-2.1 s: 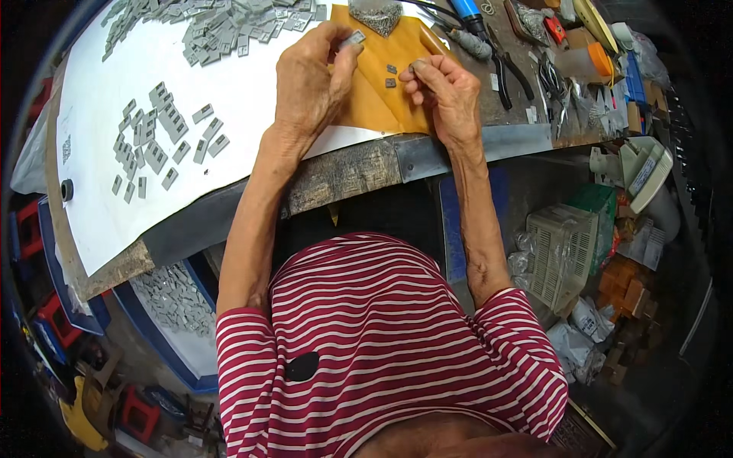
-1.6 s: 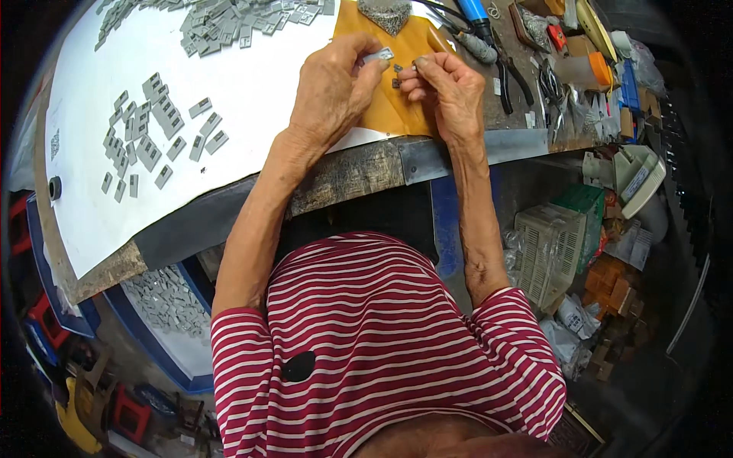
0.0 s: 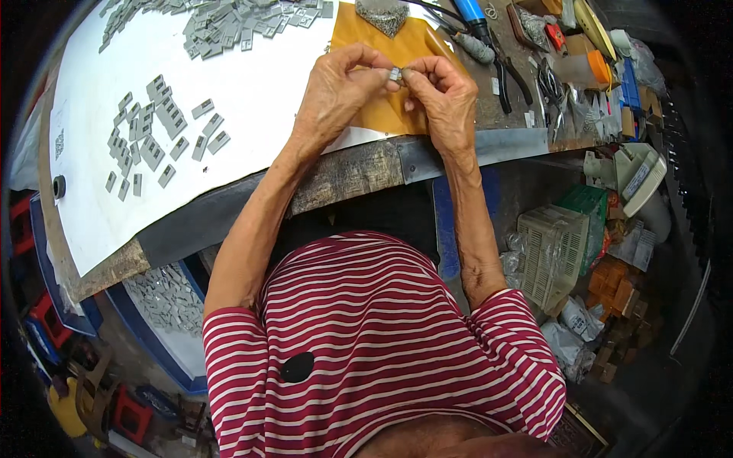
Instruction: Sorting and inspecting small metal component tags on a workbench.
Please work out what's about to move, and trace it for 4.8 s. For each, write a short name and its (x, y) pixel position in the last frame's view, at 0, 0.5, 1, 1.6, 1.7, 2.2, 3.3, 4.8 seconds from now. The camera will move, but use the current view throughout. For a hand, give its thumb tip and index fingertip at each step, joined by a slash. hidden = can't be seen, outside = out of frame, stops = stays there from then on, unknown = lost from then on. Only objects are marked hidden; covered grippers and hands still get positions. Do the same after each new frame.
gray rectangular tag: (393, 74) (393, 81) (392, 88) (393, 93) (395, 90) (393, 86) (340, 98) (230, 119)
left hand: (383, 77)/(385, 69) (384, 76)/(386, 69) (385, 79)/(389, 77) (387, 80)/(394, 78) (388, 78)/(395, 75) (384, 76)/(389, 71) (337, 109)/(336, 93) (230, 129)/(221, 122)
right hand: (406, 73)/(405, 71) (408, 76)/(406, 73) (404, 84)/(404, 76) (404, 87)/(400, 87) (407, 84)/(400, 87) (395, 95)/(399, 81) (420, 84)/(418, 76) (410, 69)/(414, 64)

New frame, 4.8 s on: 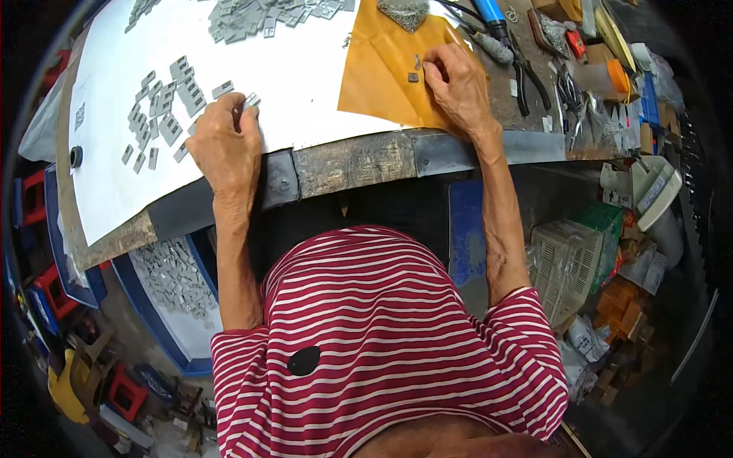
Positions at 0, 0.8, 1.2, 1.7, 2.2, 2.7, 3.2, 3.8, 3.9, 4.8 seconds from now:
tiny metal clip: hidden (421, 59) (433, 57) (441, 56) (439, 61) (437, 58) (438, 58) (400, 60) (397, 60) (393, 69)
left hand: (249, 111)/(241, 103) (252, 110)/(242, 99) (253, 112)/(242, 99) (285, 84)/(284, 68) (335, 10)/(327, 3) (335, 20)/(333, 13) (323, 13)/(319, 5) (367, 52)/(362, 51) (369, 56)/(367, 53) (381, 62)/(379, 58)
right hand: (429, 64)/(432, 59) (427, 59)/(432, 61) (437, 59)/(442, 61) (447, 59)/(445, 55) (445, 63)/(441, 58) (443, 63)/(439, 56) (444, 61)/(440, 55) (409, 61)/(406, 54) (406, 60)/(405, 55) (399, 68)/(402, 62)

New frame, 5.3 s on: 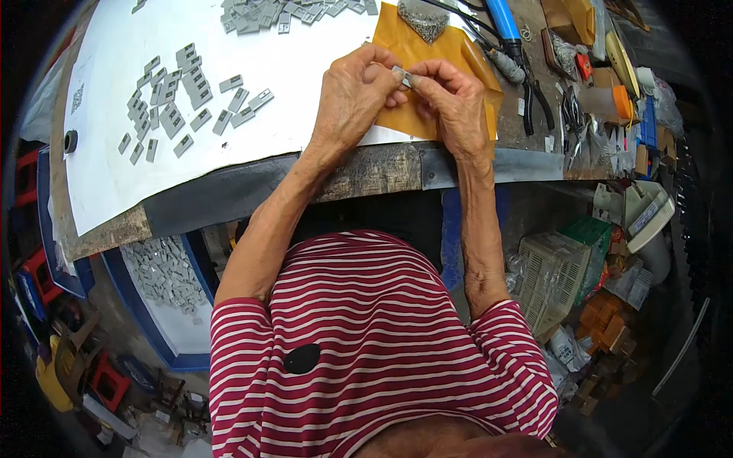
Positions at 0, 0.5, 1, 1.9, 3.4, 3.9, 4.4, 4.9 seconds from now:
gray rectangular tag: (402, 77) (408, 77) (406, 81) (241, 58) (230, 59) stops
left hand: (397, 73)/(399, 69) (404, 74)/(406, 62) (405, 83)/(403, 66) (240, 61)/(238, 51) (216, 68)/(220, 56) (308, 18)/(317, 4) (366, 1)/outside (368, 4)/outside
right hand: (416, 77)/(411, 75) (421, 75)/(416, 75) (421, 78)/(415, 78) (401, 78)/(393, 72) (441, 67)/(446, 70) (445, 66)/(450, 70) (441, 68)/(447, 71) (447, 65)/(452, 67)

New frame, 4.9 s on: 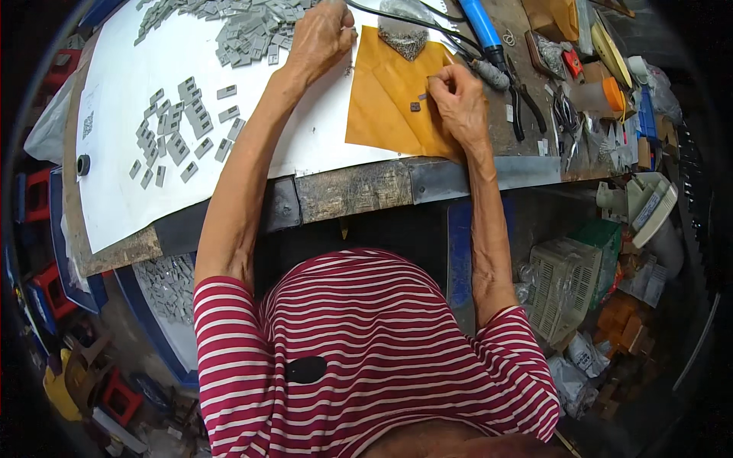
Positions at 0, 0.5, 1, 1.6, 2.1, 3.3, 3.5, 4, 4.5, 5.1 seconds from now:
gray rectangular tag: hidden (364, 74) (382, 89) (383, 101) (384, 96) (372, 99) (372, 100) (374, 98) (378, 99) (386, 114)
tiny metal clip: (429, 78) (408, 85) (397, 93) (393, 99) (398, 91) (383, 101) (382, 100) (382, 97) hidden hidden
left hand: (351, 28)/(346, 24) (358, 66)/(360, 58) (371, 90)/(373, 85) (374, 94)/(381, 94) (376, 95)/(378, 96) (365, 93)/(367, 88) (366, 92)/(368, 88) (363, 93)/(368, 90) (371, 98)/(374, 89) (382, 121)/(377, 105)
right hand: (431, 79)/(437, 81) (416, 84)/(412, 80) (406, 95)/(400, 86) (399, 96)/(397, 91) (406, 90)/(404, 83) (390, 99)/(391, 94) (389, 98)/(391, 94) (390, 96)/(390, 92) (394, 96)/(391, 89) (399, 103)/(395, 96)

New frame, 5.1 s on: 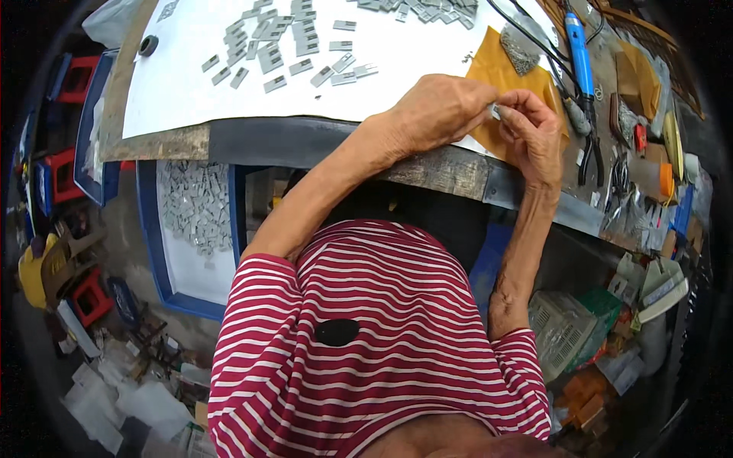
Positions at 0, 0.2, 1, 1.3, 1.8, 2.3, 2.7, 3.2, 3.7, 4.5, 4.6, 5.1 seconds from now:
gray rectangular tag: (495, 111) (477, 107) (294, 94) (293, 90) (290, 85) (278, 88) (279, 89) (282, 88) stops
left hand: (485, 115)/(487, 100) (465, 112)/(465, 96) (291, 99)/(281, 92) (285, 95)/(277, 86) (281, 95)/(277, 84) (271, 94)/(265, 84) (264, 98)/(259, 88) (294, 89)/(296, 78) (389, 93)/(396, 83) (424, 97)/(431, 90) (425, 97)/(432, 91) (422, 105)/(430, 97)
right hand: (504, 107)/(501, 99) (493, 103)/(487, 96) (503, 104)/(494, 92) (509, 105)/(500, 93) (521, 111)/(509, 102) (542, 128)/(539, 125) (528, 113)/(528, 108) (525, 113)/(528, 109) (529, 110)/(531, 109) (542, 112)/(536, 113) (542, 111)/(535, 113) (550, 109)/(544, 111)

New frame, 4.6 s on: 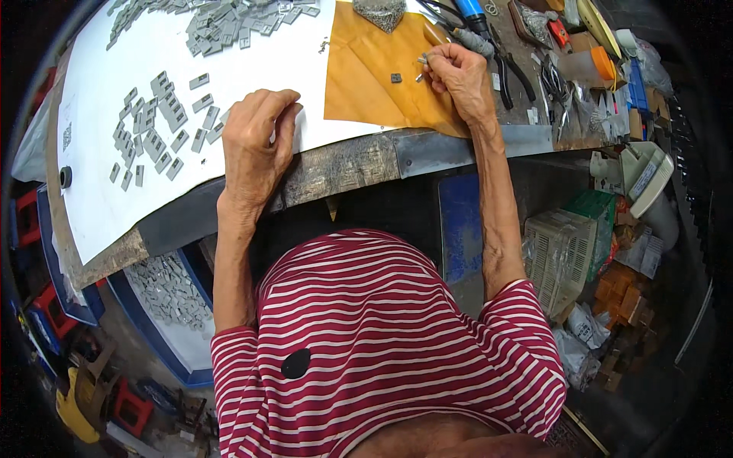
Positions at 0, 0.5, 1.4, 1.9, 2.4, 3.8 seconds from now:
tiny metal clip: (423, 60) (434, 50) (432, 54) (435, 61) (434, 63) (358, 78)
left hand: (292, 110)/(294, 101) (296, 118)/(298, 106) (292, 58)/(292, 47) (295, 17)/(288, 8) (294, 17)/(289, 14) (341, 76)/(346, 66)
right hand: (429, 56)/(425, 61) (438, 49)/(433, 55) (434, 54)/(431, 54) (438, 63)/(438, 60) (437, 63)/(439, 60) (363, 78)/(365, 68)

